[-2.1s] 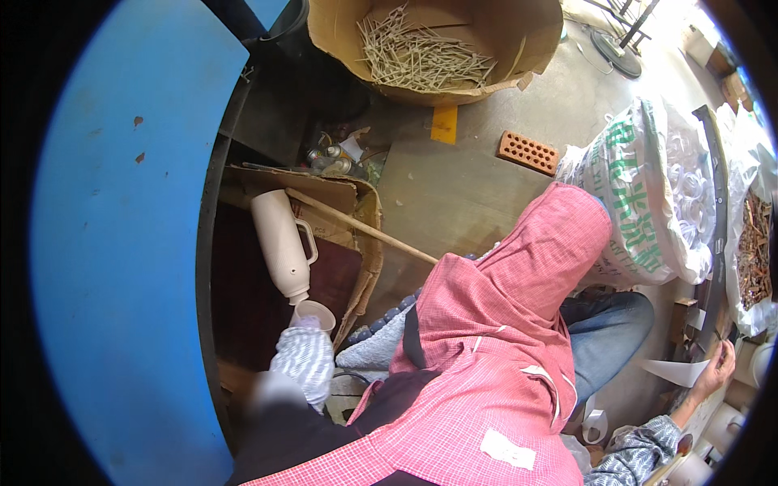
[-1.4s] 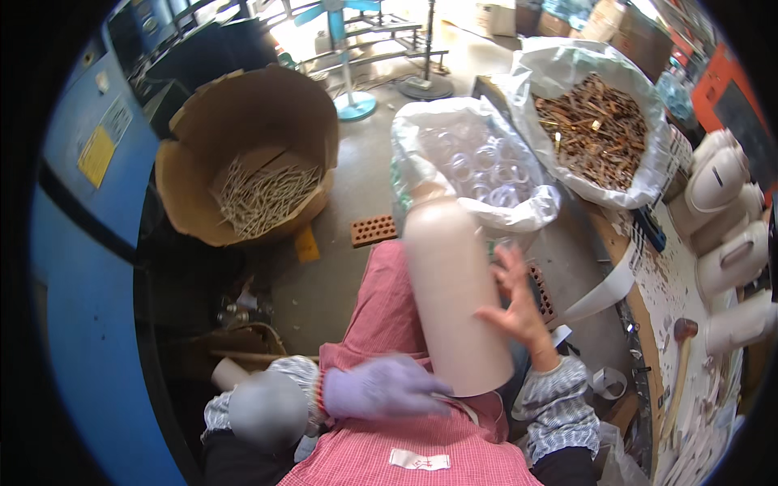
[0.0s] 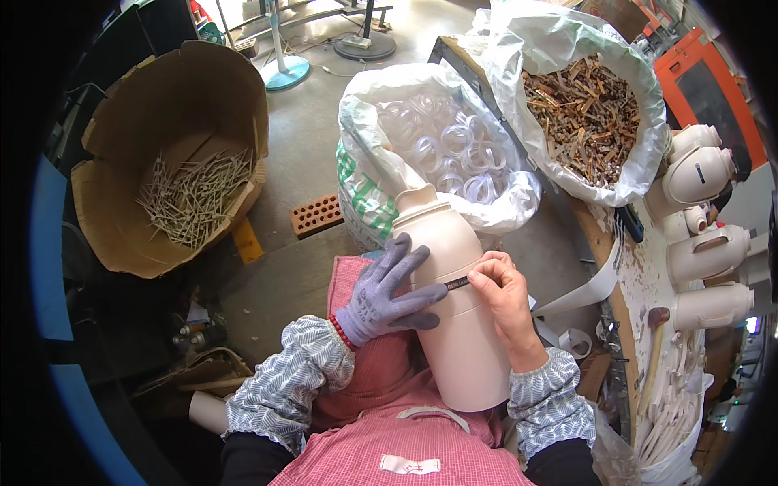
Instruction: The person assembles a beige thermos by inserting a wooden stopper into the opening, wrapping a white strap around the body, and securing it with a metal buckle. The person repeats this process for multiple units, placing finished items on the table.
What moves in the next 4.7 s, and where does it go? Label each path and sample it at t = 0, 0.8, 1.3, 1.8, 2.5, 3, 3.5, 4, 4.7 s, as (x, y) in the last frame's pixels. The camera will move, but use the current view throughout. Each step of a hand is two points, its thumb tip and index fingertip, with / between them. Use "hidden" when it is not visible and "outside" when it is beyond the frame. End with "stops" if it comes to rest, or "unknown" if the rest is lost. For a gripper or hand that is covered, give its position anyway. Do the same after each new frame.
beige thermos body: (452, 304) (416, 315) (256, 342) (250, 369) (579, 325) (519, 281) (521, 288) (425, 359) (449, 389)
clear plastic ring: hidden hidden hidden (438, 154) (660, 294) hidden hidden hidden hidden
left hand: (430, 321)/(438, 290) (283, 352)/(238, 129) (123, 335)/(128, 325) (129, 338)/(119, 349) (597, 348)/(682, 304) (561, 344)/(632, 261) (574, 359)/(630, 305) (297, 311)/(286, 272) (436, 344)/(433, 324)
right hand: (468, 278)/(471, 281) (503, 282)/(491, 269) (445, 177)/(442, 174) (448, 146)/(445, 140) (661, 306)/(664, 255) (575, 320)/(575, 309) (575, 358)/(567, 343) (599, 146)/(601, 139) (481, 300)/(485, 289)

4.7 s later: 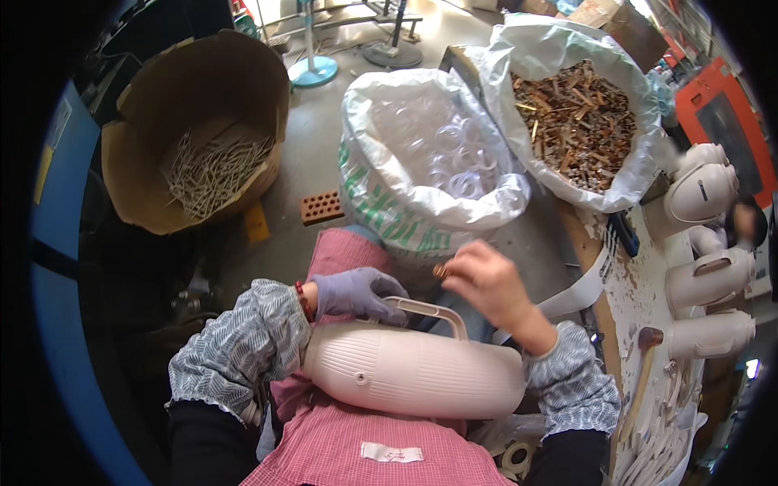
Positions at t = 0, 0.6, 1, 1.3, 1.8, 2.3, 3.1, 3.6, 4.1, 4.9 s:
beige thermos body: (411, 371) (406, 373) (423, 366) (430, 350) (384, 337) (412, 344) (560, 334) (543, 328) (509, 315) (488, 314)
red mallet with wooden handle: (642, 374) (642, 374) (642, 374) (642, 374) (642, 374) (642, 374) (661, 309) (652, 352) (654, 368) (654, 368)
small copper trim strip: (440, 271) (402, 308) (431, 323) hidden hidden hidden (600, 295) (591, 283) (550, 245) hidden
small copper trim strip: hidden hidden hidden (569, 156) (389, 369) hidden hidden hidden hidden hidden
round beige base cap: hidden hidden hidden hidden hidden hidden hidden hidden (515, 454) (585, 366)
left hand: (402, 320)/(405, 305) (393, 319)/(400, 310) (411, 325)/(406, 311) (377, 367)/(401, 340) (360, 392)/(373, 351) (383, 379)/(401, 349) (552, 228)/(547, 228) (520, 229)/(539, 215) (457, 226)/(470, 208) (336, 226)/(350, 210)
right hand: (447, 280)/(453, 269) (417, 323)/(415, 308) (548, 164)/(551, 171) (561, 156)/(567, 160) (404, 384)/(399, 372) (413, 388)/(418, 358) (647, 307)/(649, 300) (626, 398)/(624, 398) (502, 450)/(515, 448) (559, 382)/(579, 364)

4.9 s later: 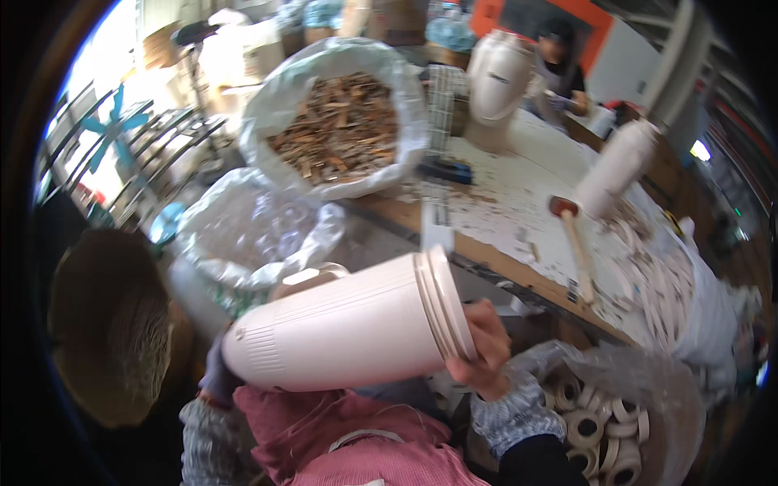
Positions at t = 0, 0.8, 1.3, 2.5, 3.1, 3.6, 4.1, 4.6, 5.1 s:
beige thermos body: (340, 328) (405, 383) (395, 353) (274, 423) (251, 390) (552, 149) (522, 93) stops
beige U-shaped carry handle: hidden (608, 274) (415, 175) (264, 285) (87, 220) hidden hidden hidden hidden
left hand: (215, 341)/(220, 323) (244, 354)/(252, 337) (329, 414)/(318, 405) (281, 383)/(278, 366) (167, 312)/(180, 306) (229, 437)/(231, 431) outside (202, 475)/(197, 471) (226, 432)/(221, 417)
right hand: (436, 337)/(439, 310) (602, 279)/(600, 287) (459, 256)/(466, 223) (343, 338)/(324, 320) (283, 290)/(265, 250) (575, 166)/(601, 156) (327, 230)/(324, 218) (295, 334)/(288, 327) (271, 268)/(248, 286)

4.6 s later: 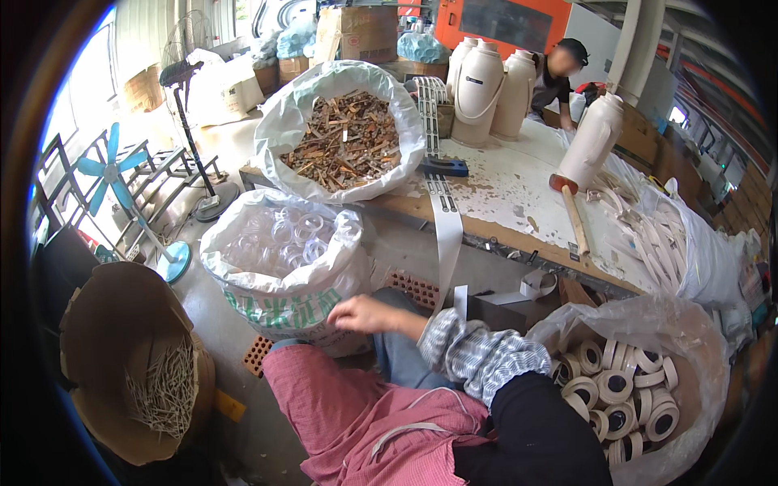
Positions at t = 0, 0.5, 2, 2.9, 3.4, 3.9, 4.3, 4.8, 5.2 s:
beige thermos body: hidden (275, 292) (134, 370) (298, 273) (294, 281) (290, 292) (304, 302) (254, 305) (355, 386)
clear plastic ring: hidden hidden (292, 215) (374, 203) hidden hidden hidden hidden hidden
left hand: outside (277, 428)/(271, 411) (87, 347)/(66, 332) (383, 257)/(342, 184) (375, 289)/(352, 215) (384, 296)/(372, 227) (404, 301)/(404, 241) (195, 344)/(156, 294) (280, 392)/(275, 375)
right hand: (335, 326)/(328, 322) (312, 262)/(290, 282) (291, 223)/(292, 214) (376, 219)/(356, 201) (369, 281)/(359, 275) (371, 284)/(367, 281) (396, 295)/(386, 297) (361, 171)/(353, 165) (356, 155)/(356, 153)

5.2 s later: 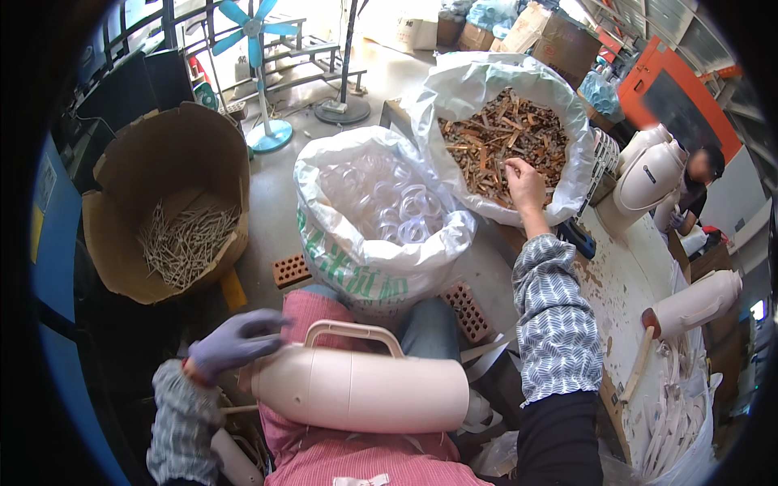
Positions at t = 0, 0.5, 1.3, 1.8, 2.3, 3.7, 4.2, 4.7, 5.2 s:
beige thermos body: (359, 389) (382, 408) (376, 416) (373, 413) (383, 409) (335, 391) (346, 390) (454, 396) (396, 352)
small copper trim strip: (503, 164) (398, 313) (381, 335) (370, 350) (386, 355) hidden hidden (487, 366) (417, 268)
left hand: (283, 349)/(289, 327) (375, 348)/(377, 325) (364, 369)/(374, 354) (354, 367)/(364, 346) (367, 355)/(366, 355) (336, 452)/(330, 410) (332, 446)/(342, 417) (371, 367)/(375, 331) (321, 233)/(335, 231)
right hand: (503, 167)/(503, 164) (409, 314)/(407, 296) (383, 349)/(380, 338) (387, 359)/(380, 344) (408, 301)/(408, 292) (364, 431)/(357, 418) (367, 441)/(361, 426) (487, 384)/(484, 363) (538, 450)/(531, 458)

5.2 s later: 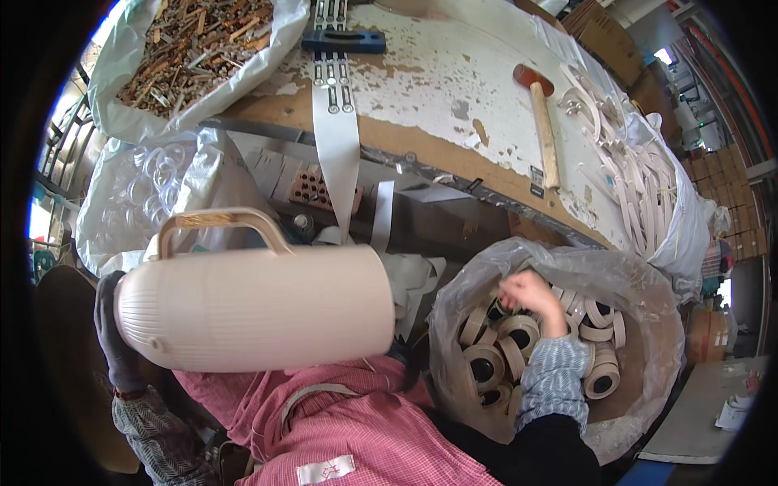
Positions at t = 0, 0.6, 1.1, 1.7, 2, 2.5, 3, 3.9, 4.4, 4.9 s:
beige thermos body: (255, 309) (224, 269) (158, 338) (196, 336) (179, 371) (161, 298) (146, 336) (233, 374) (231, 421) (224, 411)
small copper trim strip: (204, 220) (155, 219) (98, 342) (100, 315) (103, 299) (109, 273) hidden hidden hidden hidden
round beige base cap: hidden (427, 300) (309, 391) (209, 287) (192, 256) (171, 208) (252, 231) hidden hidden hidden
beige U-shaped carry handle: hidden hidden hidden hidden hidden hidden hidden (610, 145) (123, 113) (146, 257)
left hand: (110, 294)/(121, 273) (125, 335)/(127, 322) (129, 432)/(131, 421) (160, 383)/(164, 375) unknown
right hand: (496, 288)/(497, 299) (459, 307)/(447, 271) (325, 393)/(294, 374) (236, 320)/(204, 279) (233, 228)/(228, 239) (190, 241)/(188, 214) (228, 220)/(220, 229) (560, 170)/(557, 161) (225, 214)/(190, 199) (205, 304)/(197, 286)

